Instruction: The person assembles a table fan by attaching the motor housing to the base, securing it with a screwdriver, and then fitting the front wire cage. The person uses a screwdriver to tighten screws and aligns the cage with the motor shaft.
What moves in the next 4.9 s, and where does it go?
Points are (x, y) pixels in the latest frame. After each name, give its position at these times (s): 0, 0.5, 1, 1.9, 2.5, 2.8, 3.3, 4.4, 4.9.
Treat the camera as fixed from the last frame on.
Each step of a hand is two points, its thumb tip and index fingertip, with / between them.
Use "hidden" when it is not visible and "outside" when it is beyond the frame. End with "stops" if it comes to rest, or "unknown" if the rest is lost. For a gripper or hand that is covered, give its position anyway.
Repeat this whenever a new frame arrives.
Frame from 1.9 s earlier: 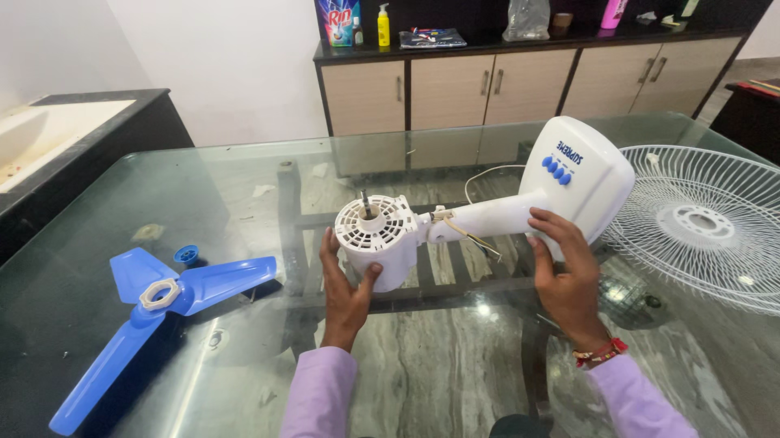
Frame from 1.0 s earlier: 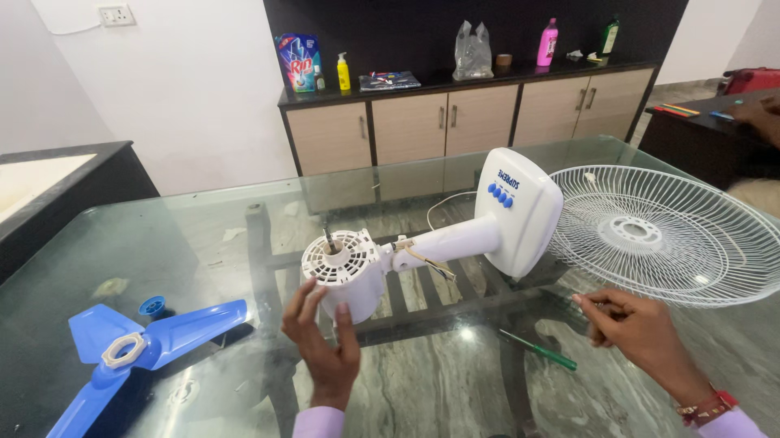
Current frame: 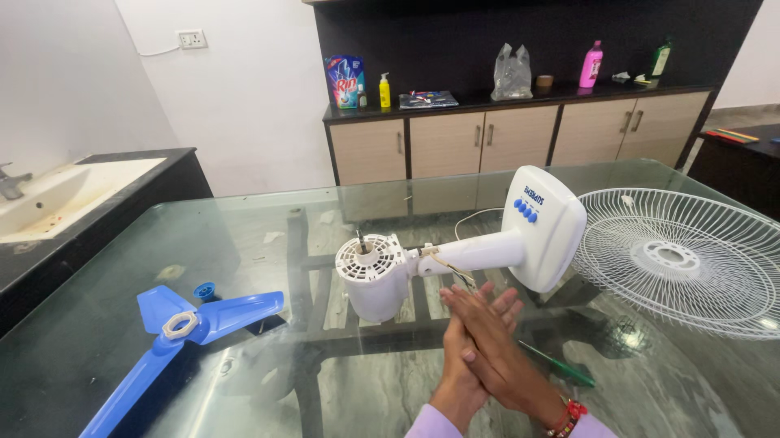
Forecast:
white wire grille with open hub: (669, 255) (669, 255) (673, 250) (675, 246) (671, 197) (673, 181) (618, 149) (441, 172) (402, 194)
left hand: (451, 298)/(490, 285) (464, 302)/(460, 280) (418, 315)/(414, 297) (419, 314)/(418, 304) (436, 313)/(438, 297) (457, 292)/(455, 273) (456, 151)/(437, 146) (290, 215)/(309, 208) (242, 240)/(265, 224)
right hand: (463, 350)/(453, 294) (559, 313)/(561, 290) (628, 292)/(632, 286) (657, 279)/(662, 281) (716, 249)/(703, 247) (721, 250)/(703, 248) (680, 259)/(651, 249) (588, 218)/(635, 162) (553, 220)/(556, 187)

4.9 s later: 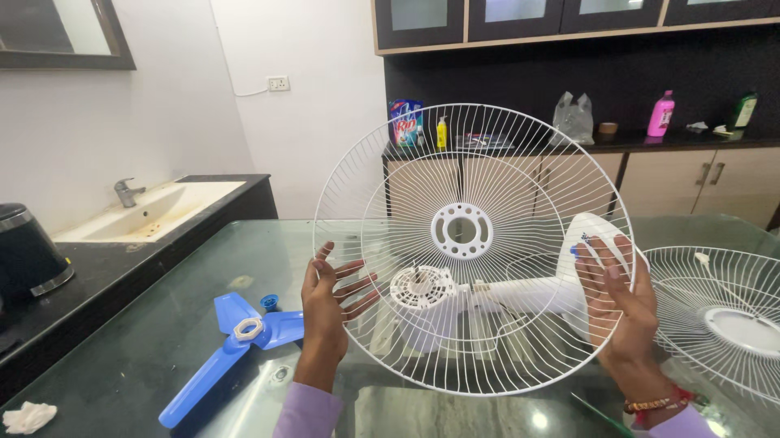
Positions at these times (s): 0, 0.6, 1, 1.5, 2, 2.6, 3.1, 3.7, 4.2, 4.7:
white wire grille with open hub: (461, 230) (437, 235) (429, 237) (418, 250) (414, 260) (417, 275) stops
left hand: (315, 257)/(333, 245) (275, 281)/(308, 238) (272, 274)/(301, 241) (284, 245)/(300, 237) (297, 254)/(301, 249) (317, 275)/(306, 262) (315, 275)/(303, 260) (312, 277)/(301, 262) (311, 276)/(299, 266) (313, 262)/(294, 251)
right hand: (612, 269)/(616, 237) (592, 275)/(582, 236) (578, 250)/(572, 218) (549, 255)/(547, 217) (539, 252)/(535, 224) (529, 260)/(525, 242) (523, 266)/(526, 249) (529, 251)/(524, 247) (549, 244)/(529, 247) (556, 241)/(550, 238)

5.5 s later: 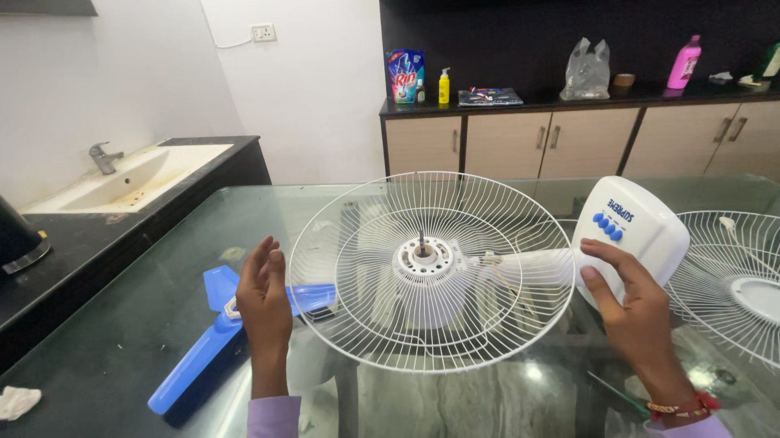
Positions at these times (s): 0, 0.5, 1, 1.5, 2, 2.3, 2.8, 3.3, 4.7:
white plastic lock nut: (233, 308) (233, 308) (233, 308) (233, 308) (226, 304) (229, 301) (226, 300) (246, 278) (269, 322)
left hand: (277, 252)/(270, 239) (297, 315)/(288, 299) (315, 325)/(313, 310) (271, 310)/(260, 296) (227, 310)/(200, 286) (242, 309)/(212, 282) (239, 305)/(211, 282) (253, 287)/(215, 274) (281, 325)/(249, 320)
right hand: (587, 270)/(587, 248) (593, 330)/(591, 310) (577, 338)/(575, 320) (568, 341)/(563, 325) (565, 346)/(559, 332) (566, 348)/(558, 333) (562, 347)/(554, 333) (566, 343)/(561, 330) (576, 207)/(574, 194)

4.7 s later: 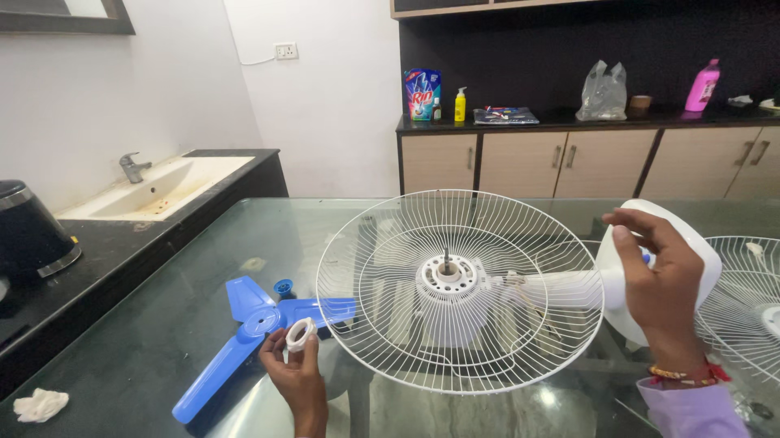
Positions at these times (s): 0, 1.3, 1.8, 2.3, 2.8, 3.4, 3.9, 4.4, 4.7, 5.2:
white plastic lock nut: (300, 333) (313, 298) (326, 293) (328, 293) (327, 294) (349, 271) (423, 233) (434, 252) (437, 260) (439, 269)
left hand: (311, 337)/(280, 331) (311, 312)/(292, 298) (331, 300)/(307, 283) (338, 301)/(313, 284) (338, 300)/(310, 282) (361, 285)/(332, 254) (431, 247)/(408, 214) (440, 266)/(421, 225) (442, 276)/(424, 233) (442, 291)/(431, 243)
right hand: (616, 232)/(613, 219) (560, 271)/(550, 257) (596, 249)/(551, 251) (588, 261)/(550, 255) (593, 260)/(558, 258) (578, 276)/(579, 263) (577, 279)/(569, 272) stops

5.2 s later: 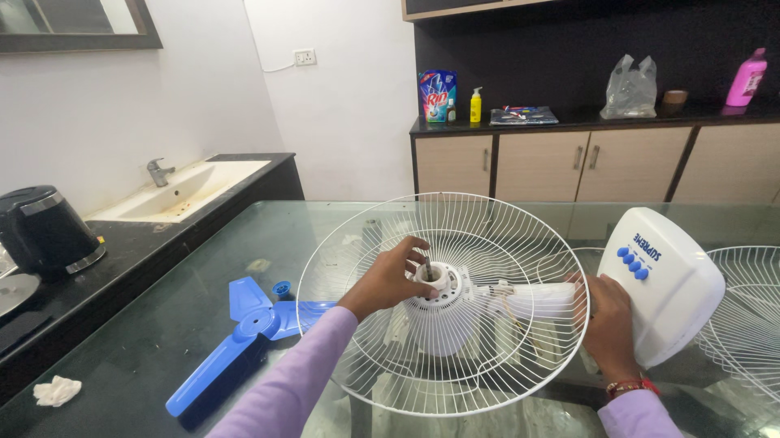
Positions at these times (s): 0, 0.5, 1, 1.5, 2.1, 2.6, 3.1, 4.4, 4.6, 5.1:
left hand: (435, 297)/(427, 248) (432, 296)/(427, 249) (428, 296)/(427, 249) (432, 296)/(431, 252) (455, 307)/(428, 261) (463, 322)/(425, 260) (466, 322)/(424, 259) (449, 296)/(429, 268) (448, 297)/(428, 269) (444, 302)/(433, 269)
right hand: (576, 290)/(573, 278) (577, 289)/(571, 281) (575, 290)/(571, 282) (547, 317)/(551, 278) stops

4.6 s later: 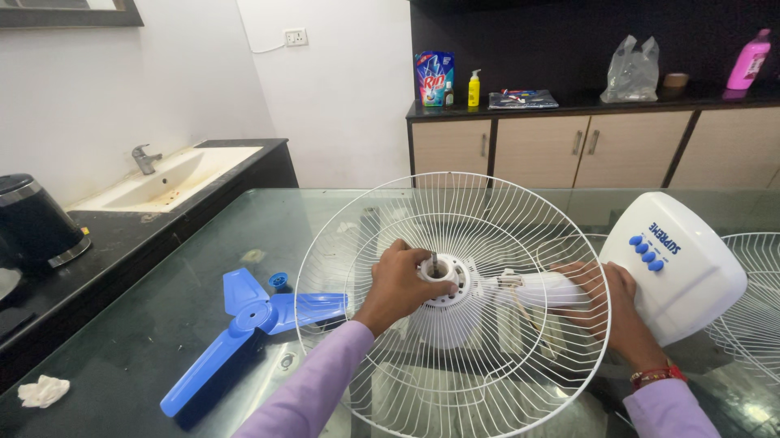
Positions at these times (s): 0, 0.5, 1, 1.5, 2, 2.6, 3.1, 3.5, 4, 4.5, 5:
white table fan body with motor and base: (551, 290) (552, 290) (551, 291) (551, 290) (555, 290) (557, 287) (558, 287) (558, 280) (564, 277) (567, 274) (560, 274)
white wire grille with open hub: (441, 279) (441, 279) (441, 279) (441, 279) (444, 281) (446, 280) (448, 279) (452, 278) (456, 280) (458, 299) (453, 299)
white plastic lock nut: (436, 271) (436, 271) (439, 274) (434, 274) (433, 277) (434, 274) (446, 292) stops
left hand: (454, 292)/(432, 262) (450, 297)/(437, 261) (442, 305)/(437, 238) (450, 295)/(435, 261) (460, 298)/(426, 240) (448, 293)/(434, 249) (481, 325)/(423, 247) (483, 325)/(426, 243) (489, 330)/(433, 247) (486, 344)/(436, 270) (480, 330)/(433, 273)
right hand: (560, 312)/(558, 270) (557, 313)/(557, 272) (559, 314)/(558, 272) (561, 314)/(563, 274) (556, 312)/(556, 272) (558, 309)/(561, 269) (561, 308)/(563, 269) (565, 302)/(567, 269) (567, 299)/(572, 265) (585, 297)/(576, 265) (550, 293)/(557, 260)

